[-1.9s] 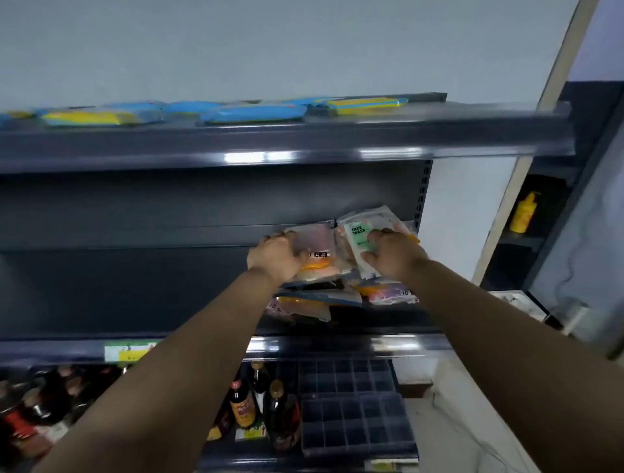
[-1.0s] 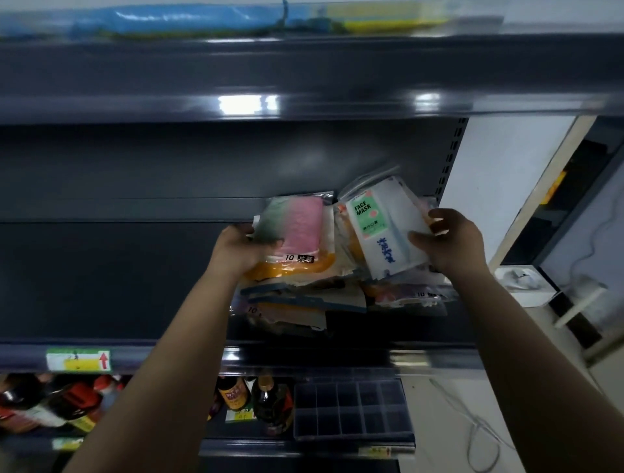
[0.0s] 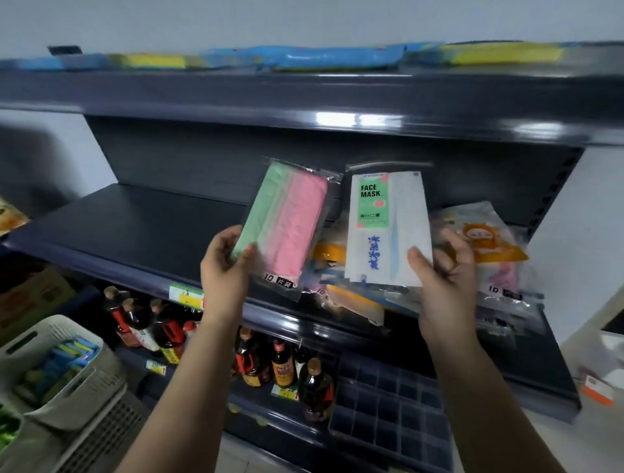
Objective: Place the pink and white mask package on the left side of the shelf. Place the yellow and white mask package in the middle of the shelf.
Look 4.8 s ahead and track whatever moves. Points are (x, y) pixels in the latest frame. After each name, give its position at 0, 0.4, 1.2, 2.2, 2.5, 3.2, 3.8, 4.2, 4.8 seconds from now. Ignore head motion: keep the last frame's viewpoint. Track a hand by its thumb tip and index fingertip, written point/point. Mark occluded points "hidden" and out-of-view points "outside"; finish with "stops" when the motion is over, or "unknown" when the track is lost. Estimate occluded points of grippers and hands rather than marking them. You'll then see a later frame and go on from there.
pink and green mask package: (284, 223) (204, 228) (47, 230) (83, 205) (85, 210) (99, 204) stops
white face mask package with green label: (388, 226) (300, 223) (141, 223) (150, 205) (151, 216) stops
left hand: (251, 244)/(245, 230) (159, 253)/(151, 237) outside (39, 208)/(36, 202) (46, 208)/(44, 201) (79, 216)/(89, 211) (103, 201)/(116, 184) (159, 218)/(176, 193) (253, 248)/(272, 221)
right hand: (409, 253)/(435, 230) (310, 242)/(338, 218) (116, 235)/(147, 217) (122, 206)/(150, 198) (119, 211)/(149, 207) (102, 224)/(122, 216) (125, 215)/(146, 203) (173, 233)/(197, 217) (264, 274)/(298, 249)

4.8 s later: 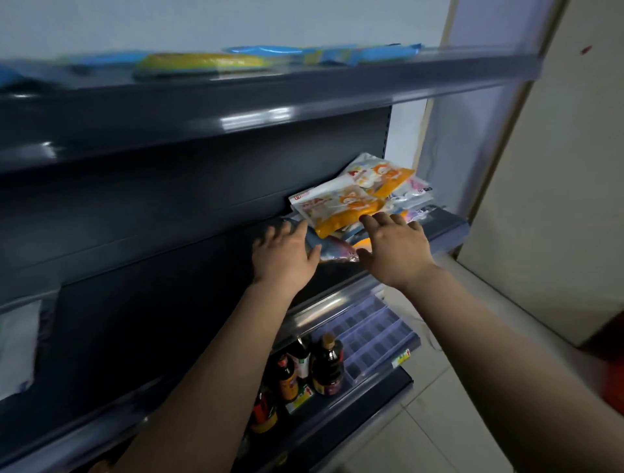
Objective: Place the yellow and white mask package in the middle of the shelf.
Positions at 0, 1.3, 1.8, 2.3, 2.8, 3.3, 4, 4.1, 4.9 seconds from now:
yellow and white cartoon mask package: (336, 205) (334, 207) (329, 205) (308, 251) (222, 309) (163, 319) (147, 300) (143, 305) (156, 295)
beige face mask package with green label: hidden (357, 208) (339, 198) (314, 186) (236, 243) (201, 258) (170, 256) (164, 260) (12, 330)
left hand: (315, 241)/(303, 215) (331, 214)/(299, 212) (333, 228)/(299, 224) (318, 277)/(278, 285) (227, 334)/(168, 348) (166, 331)/(119, 334) (138, 304)/(113, 311) (121, 307)/(103, 314) outside
right hand: (355, 247)/(362, 214) (374, 206)/(369, 193) (379, 194)/(371, 186) (370, 190)/(367, 174) (299, 241)/(291, 225) (252, 263)/(249, 248) (213, 254)/(211, 241) (206, 258)/(205, 245) (16, 363)/(60, 309)

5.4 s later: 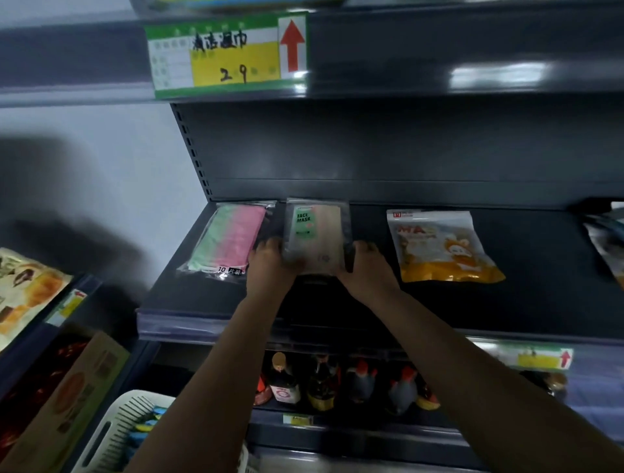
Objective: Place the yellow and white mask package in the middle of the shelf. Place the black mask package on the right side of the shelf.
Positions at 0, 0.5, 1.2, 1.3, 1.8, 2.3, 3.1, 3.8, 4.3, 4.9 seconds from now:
beige face mask package with green label: (318, 237) (330, 231) stops
black mask package: outside outside outside outside outside outside outside outside (549, 332) (387, 309)
yellow and white cartoon mask package: outside outside outside outside outside outside outside outside outside (471, 242)
left hand: (304, 265)/(284, 249) (408, 237)/(394, 203) outside outside outside outside outside outside (599, 421)/(567, 412) (396, 378)/(361, 364)
right hand: (329, 265)/(352, 242) (446, 253)/(454, 224) outside outside outside outside outside outside outside (523, 245)/(527, 221)

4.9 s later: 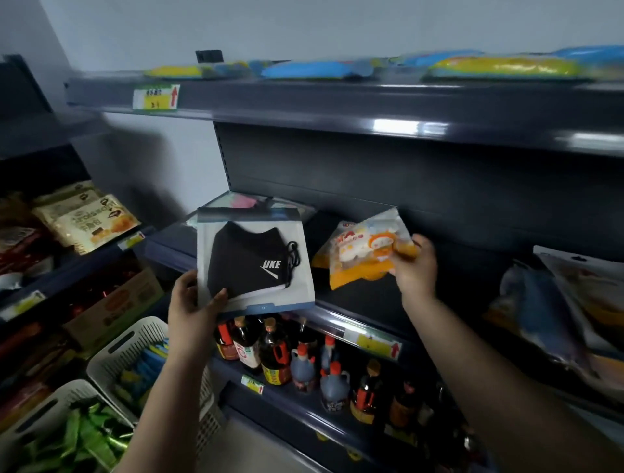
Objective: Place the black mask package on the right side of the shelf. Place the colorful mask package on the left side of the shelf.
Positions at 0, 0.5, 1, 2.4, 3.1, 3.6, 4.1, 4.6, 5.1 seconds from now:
black mask package: (254, 259) (253, 243) (261, 221) (399, 244) (433, 277) (435, 267) stops
yellow and white cartoon mask package: (371, 249) (355, 246) (356, 240) (324, 228) (338, 237) (346, 239) (357, 237) stops
left hand: (227, 289)/(206, 271) (228, 268)/(210, 252) (237, 245)/(221, 231) (360, 243)/(365, 232) (373, 272)/(375, 252) (376, 267)/(377, 258) (440, 267)/(443, 244) outside outside
right hand: (386, 251)/(407, 237) (332, 274)/(337, 247) (329, 268)/(340, 234) (396, 303)/(387, 257) (411, 301)/(415, 276) (408, 284)/(422, 268) (487, 268)/(496, 248) outside outside

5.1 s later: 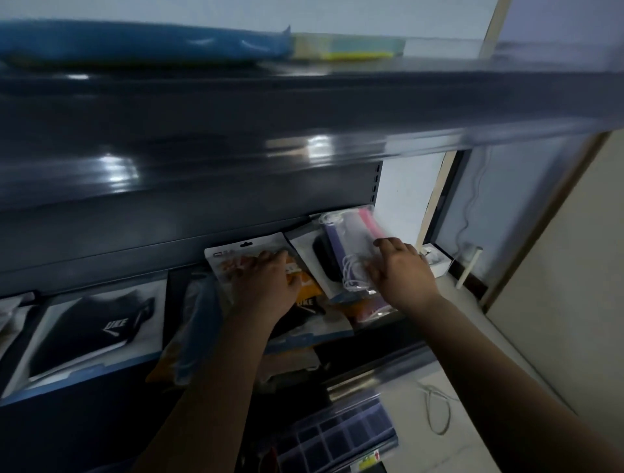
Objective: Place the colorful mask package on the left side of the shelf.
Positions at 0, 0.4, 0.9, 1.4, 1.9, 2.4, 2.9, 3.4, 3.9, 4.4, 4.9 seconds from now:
black mask package: (320, 257) (320, 257) (334, 257) (291, 282) (145, 391) (21, 417) (54, 348) (82, 351) (113, 327) stops
purple, white and pink mask package: (356, 246) (356, 254) (365, 254) (323, 255) (224, 295) (156, 289) (174, 255) (137, 266) outside outside outside
left hand: (297, 271)/(285, 249) (328, 263)/(307, 256) (329, 264)/(315, 247) (287, 303)/(274, 278) (92, 464)/(78, 432) outside outside outside outside unknown
right hand: (366, 260)/(375, 241) (356, 259)/(386, 239) (381, 260)/(390, 252) (382, 265)/(372, 241) (282, 308)/(275, 267) (163, 322)/(178, 280) (160, 279)/(174, 248) (125, 274)/(143, 244) outside outside outside

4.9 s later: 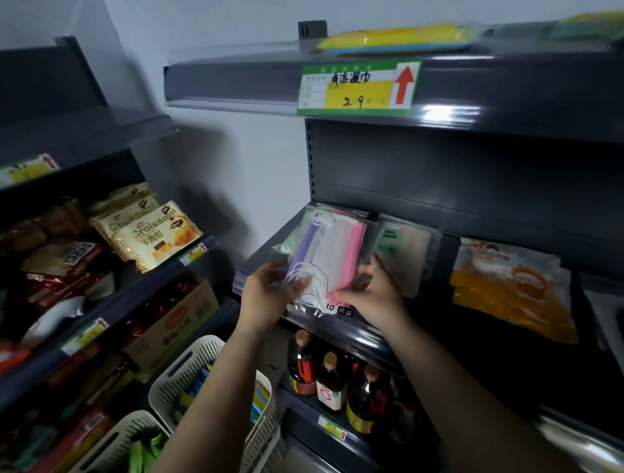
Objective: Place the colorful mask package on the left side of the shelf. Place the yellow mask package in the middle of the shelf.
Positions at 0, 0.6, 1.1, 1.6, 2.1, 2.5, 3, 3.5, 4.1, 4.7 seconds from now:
purple, white and pink mask package: (327, 259) (335, 236) (344, 241) (337, 237) (337, 237) hidden hidden hidden hidden hidden
left hand: (311, 276)/(288, 258) (306, 239)/(294, 229) (300, 234)/(301, 216) (404, 266)/(414, 238) outside outside outside outside outside outside
right hand: (331, 300)/(363, 259) (320, 255)/(348, 237) (324, 247)/(349, 229) (430, 290)/(463, 267) outside unknown

